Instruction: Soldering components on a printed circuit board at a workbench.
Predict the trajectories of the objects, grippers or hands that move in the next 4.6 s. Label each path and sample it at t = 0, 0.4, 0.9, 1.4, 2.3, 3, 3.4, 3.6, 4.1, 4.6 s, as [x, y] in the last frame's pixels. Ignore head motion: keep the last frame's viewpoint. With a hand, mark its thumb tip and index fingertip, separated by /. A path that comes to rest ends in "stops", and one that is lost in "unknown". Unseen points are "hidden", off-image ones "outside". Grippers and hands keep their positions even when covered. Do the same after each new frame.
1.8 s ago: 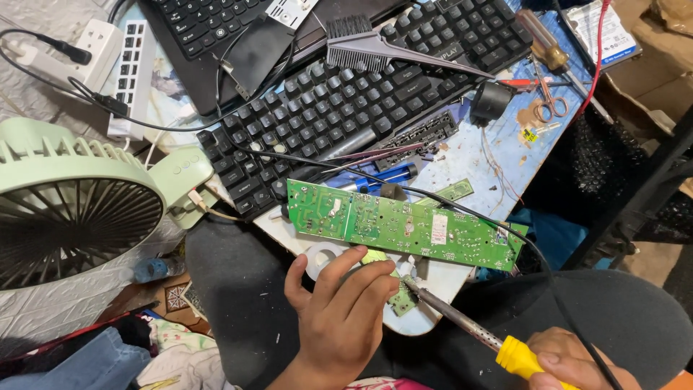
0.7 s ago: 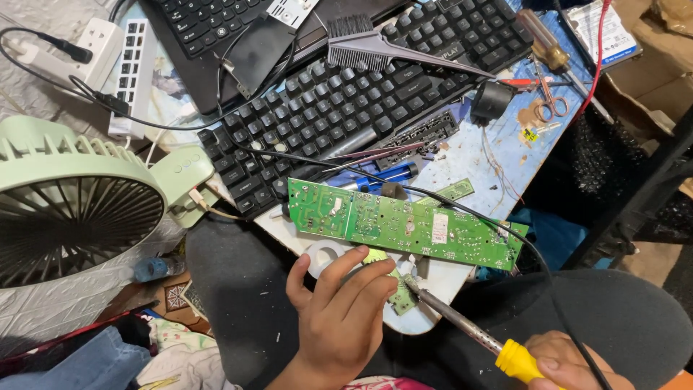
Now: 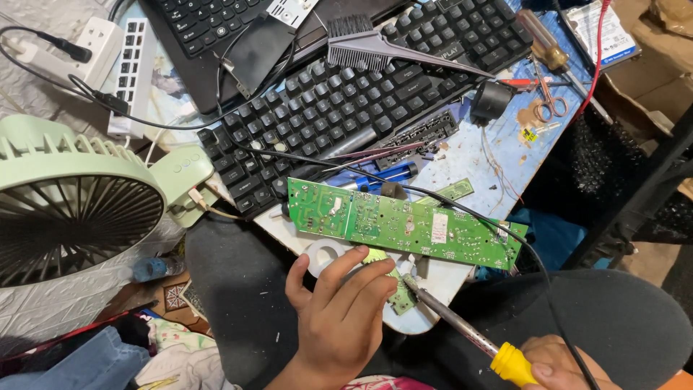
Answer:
yellow-handled soldering iron: [498, 355] [496, 357] [575, 319] [556, 326] [546, 321] [529, 337] [519, 345] [513, 343] [509, 344] [506, 346]
left hand: [389, 283]/[393, 289] [386, 284]/[391, 291] [382, 295]/[391, 290] [376, 289]/[380, 285] [393, 311]/[397, 276] [363, 305]/[371, 296] [378, 303]/[377, 309] [380, 302]/[379, 307] stops
right hand: [524, 389]/[531, 363] [531, 363]/[528, 380] [639, 328]/[616, 315] [602, 311]/[584, 310] [587, 301]/[572, 301] [570, 328]/[568, 337] [544, 343]/[533, 357] [542, 335]/[554, 348] [532, 339]/[533, 364] [528, 344]/[549, 368]

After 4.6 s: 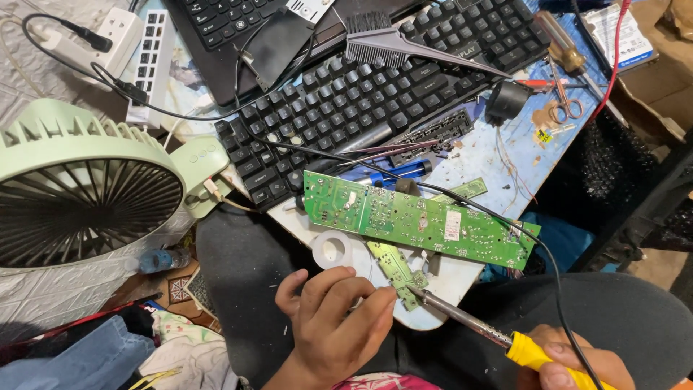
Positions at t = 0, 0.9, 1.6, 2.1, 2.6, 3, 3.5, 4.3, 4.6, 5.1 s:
right hand: [534, 344]/[555, 368] [538, 346]/[543, 356] [537, 344]/[553, 368] [550, 339]/[535, 350] [548, 349]/[531, 356] [545, 346]/[528, 360] [543, 343]/[533, 344] [545, 353]/[530, 344] [539, 364]/[549, 344] [545, 363]/[547, 341]

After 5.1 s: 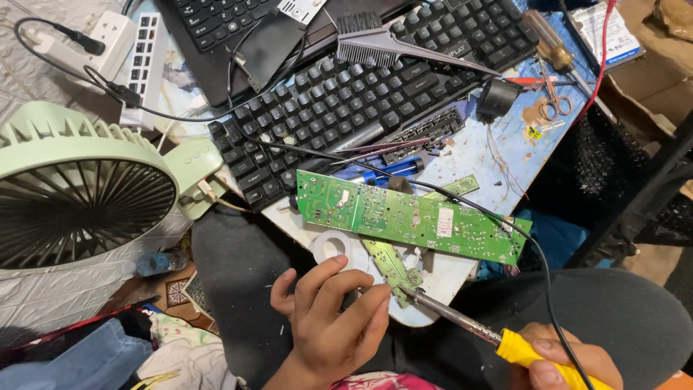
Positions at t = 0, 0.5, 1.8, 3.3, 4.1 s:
right hand: [539, 357]/[541, 336] [545, 337]/[538, 349] [541, 343]/[530, 356] [543, 351]/[544, 347] [536, 360]/[546, 335]

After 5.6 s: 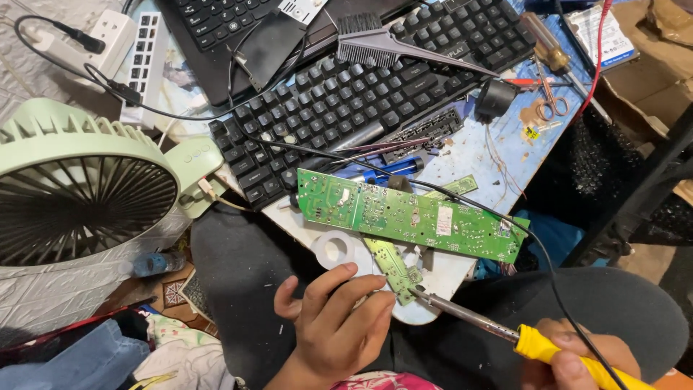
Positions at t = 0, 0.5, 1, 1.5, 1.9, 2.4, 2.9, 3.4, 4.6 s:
yellow-handled soldering iron: [520, 339] [514, 339] [511, 338] [509, 342] [514, 345] [504, 363] stops
right hand: [551, 329]/[534, 361] [549, 333]/[528, 365] [546, 331]/[541, 342] [540, 336]/[555, 346] [547, 342]/[537, 370] [524, 368]/[519, 385] stops

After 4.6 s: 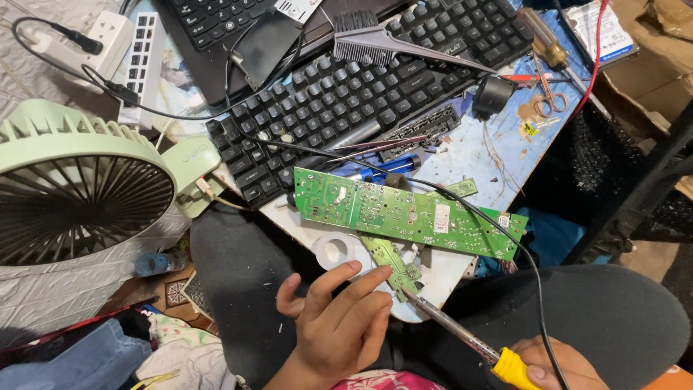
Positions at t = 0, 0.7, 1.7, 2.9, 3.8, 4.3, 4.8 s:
yellow-handled soldering iron: [499, 362] [499, 362] [513, 355] [540, 322] [497, 326] stops
left hand: [385, 302]/[386, 306] [383, 305]/[385, 307] [384, 307]/[387, 308] [378, 290]/[378, 295] [381, 273]/[380, 284] stops
right hand: [522, 368]/[521, 382] [526, 371]/[515, 372] [538, 384]/[541, 355] [593, 340]/[567, 318] [532, 333]/[524, 320] [530, 336]/[517, 321] [527, 341]/[521, 322]

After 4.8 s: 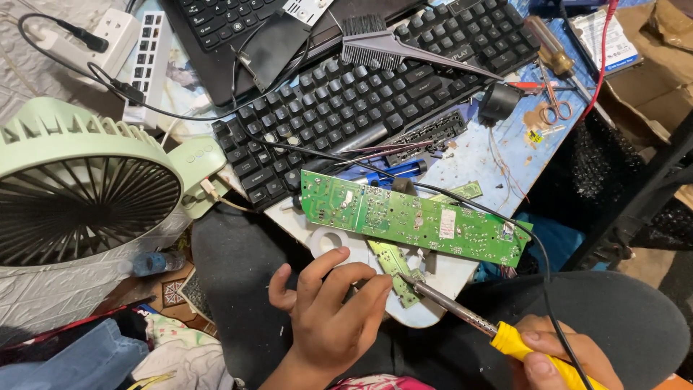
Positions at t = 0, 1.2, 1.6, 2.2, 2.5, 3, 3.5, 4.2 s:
yellow-handled soldering iron: [497, 335] [493, 331] [500, 329] [490, 330] [489, 329] [498, 336] [495, 335] [518, 334]
left hand: [385, 281]/[386, 289] [384, 276]/[386, 283] [366, 277]/[381, 281] [371, 284]/[381, 286] [367, 278]/[379, 290] [371, 283]/[379, 292] stops
right hand: [531, 347]/[524, 328] [528, 343]/[519, 324] [538, 345]/[526, 325] [524, 343]/[514, 325] [522, 343]/[513, 324] [538, 342]/[528, 327] [532, 348]/[521, 327] [562, 340]/[546, 327]

